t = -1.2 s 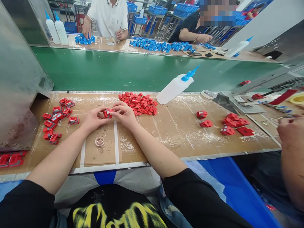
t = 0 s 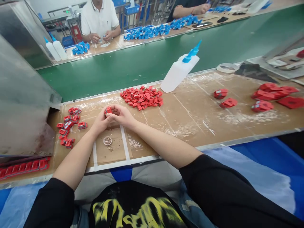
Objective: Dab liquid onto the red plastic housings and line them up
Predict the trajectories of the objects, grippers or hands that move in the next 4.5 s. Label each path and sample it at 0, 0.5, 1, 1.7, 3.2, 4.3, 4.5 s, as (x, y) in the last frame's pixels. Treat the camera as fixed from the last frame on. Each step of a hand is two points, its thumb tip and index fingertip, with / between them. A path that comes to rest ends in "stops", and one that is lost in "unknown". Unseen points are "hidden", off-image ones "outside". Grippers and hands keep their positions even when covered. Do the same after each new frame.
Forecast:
red plastic housing: (109, 111) (198, 107) stops
red plastic housing: (83, 125) (96, 121) (104, 114) (108, 118) (104, 115) stops
thin applicator stick: hidden hidden (109, 139) (113, 115) (113, 110) hidden hidden
left hand: (115, 115)/(116, 106) (98, 123)/(97, 121) (107, 115)/(107, 109) (114, 124)/(112, 114) (111, 120)/(107, 110) (116, 123)/(112, 107) (116, 121)/(113, 108)
right hand: (107, 117)/(107, 112) (147, 113)/(153, 113) (110, 140)/(120, 139) (115, 112)/(123, 117) (115, 112)/(115, 111) (105, 120)/(106, 117) (104, 120)/(105, 117)

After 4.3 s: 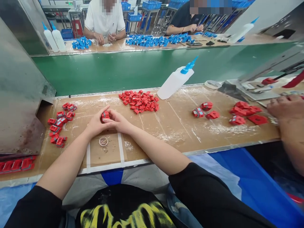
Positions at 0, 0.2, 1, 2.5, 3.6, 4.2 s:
red plastic housing: (105, 116) (104, 115) (194, 114) stops
red plastic housing: hidden hidden (96, 113) (105, 118) (103, 117) (105, 121)
thin applicator stick: hidden hidden hidden (112, 123) hidden (107, 115)
left hand: (114, 123)/(111, 106) (115, 121)/(112, 107) (98, 117)/(100, 112) (109, 124)/(106, 111) (108, 123)/(109, 112) (110, 128)/(112, 116)
right hand: (103, 119)/(103, 116) (102, 119)/(103, 116) (125, 126)/(130, 127) (114, 120)/(124, 123) (110, 116)/(104, 114) (109, 118)/(108, 117)

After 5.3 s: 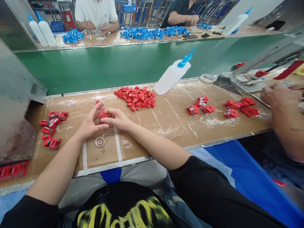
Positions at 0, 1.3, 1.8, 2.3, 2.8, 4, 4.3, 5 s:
red plastic housing: (102, 115) (199, 111) stops
red plastic housing: (98, 103) (96, 117) (99, 118) (100, 118) (102, 116) (101, 115) stops
thin applicator stick: (102, 137) (101, 140) (109, 113) (107, 115) (108, 113) (107, 123) (102, 140) (122, 116)
left hand: (111, 126)/(108, 107) (102, 119)/(99, 115) (105, 122)/(103, 108) (105, 123)/(104, 108) (105, 122)/(103, 109) (103, 121)/(102, 109) stops
right hand: (101, 122)/(101, 118) (101, 138)/(111, 139) (114, 108)/(119, 116) (109, 112)/(115, 119) (110, 112)/(116, 118) (109, 120)/(118, 124) (103, 138)/(112, 136) (125, 113)/(125, 113)

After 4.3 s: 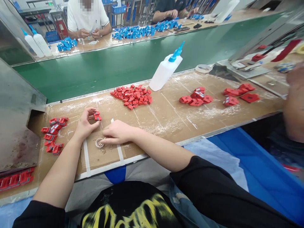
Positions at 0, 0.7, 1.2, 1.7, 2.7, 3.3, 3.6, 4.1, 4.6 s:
red plastic housing: (96, 117) (99, 117) (100, 120) (102, 117) (181, 105) stops
red plastic housing: hidden hidden hidden hidden (91, 121) (93, 118) (97, 121) (97, 120) (94, 118)
thin applicator stick: (101, 141) (120, 116) hidden hidden hidden (103, 139) (102, 118) (102, 118) (99, 143)
left hand: (100, 121)/(96, 110) (101, 123)/(97, 111) (102, 126)/(98, 114) (103, 126)/(100, 114) (94, 122)/(94, 118) (100, 122)/(97, 114) (105, 127)/(101, 120) (105, 126)/(100, 119) (103, 122)/(98, 115)
right hand: (102, 139)/(111, 137) (122, 113)/(122, 113) (98, 122)/(97, 121) (97, 121)/(98, 121) (124, 127)/(131, 127) (100, 131)/(113, 131) (102, 113)/(113, 118) (102, 114)/(112, 119) (98, 145)/(111, 142)

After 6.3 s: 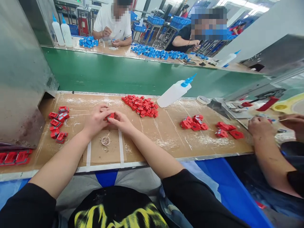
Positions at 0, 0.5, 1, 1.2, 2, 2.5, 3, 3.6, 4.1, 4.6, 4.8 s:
red plastic housing: (110, 116) (109, 116) (110, 121) (111, 122) (111, 119) (140, 128) (188, 126) stops
bunch of red plastic housings: (59, 123) (59, 123) (59, 123) (59, 123) (59, 123) (64, 111) (90, 109) (90, 115) (94, 114) (89, 111) (89, 111)
left hand: (111, 119)/(113, 113) (120, 122)/(119, 110) (119, 129)/(118, 115) (117, 128)/(118, 115) (123, 127)/(119, 115) (86, 122)/(75, 109) (95, 116)/(98, 110) (106, 124)/(103, 118) (105, 123)/(102, 115) unknown
right hand: (108, 119)/(107, 112) (107, 121)/(108, 118) (114, 119)/(108, 121) (112, 119)/(108, 121) (111, 124)/(110, 118) (140, 130)/(141, 128) (122, 115)/(120, 114) (107, 136)/(113, 137) (109, 136)/(114, 138) (110, 136)/(117, 138) (115, 131)/(123, 134)

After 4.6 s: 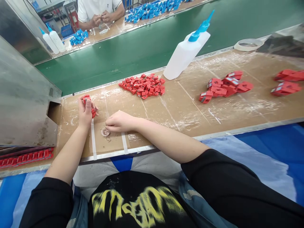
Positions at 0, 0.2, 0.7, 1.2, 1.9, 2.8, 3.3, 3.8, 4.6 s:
red plastic housing: hidden (96, 107) (105, 111) (105, 111) (101, 108) (101, 109) (101, 109) (100, 111) (103, 113)
thin applicator stick: (106, 129) (107, 127) (108, 108) (108, 107) (105, 130) (109, 97) (104, 95) hidden hidden
small red plastic cap: hidden hidden hidden hidden hidden (115, 95) (111, 97) (102, 108) (104, 111)
right hand: (107, 128)/(114, 129) (108, 122)/(117, 123) (111, 105)/(116, 111) (111, 104)/(117, 111) (105, 130)/(115, 129) (110, 97)/(110, 97) (109, 100)/(105, 96) (106, 111)/(102, 110) (107, 113)/(102, 114)

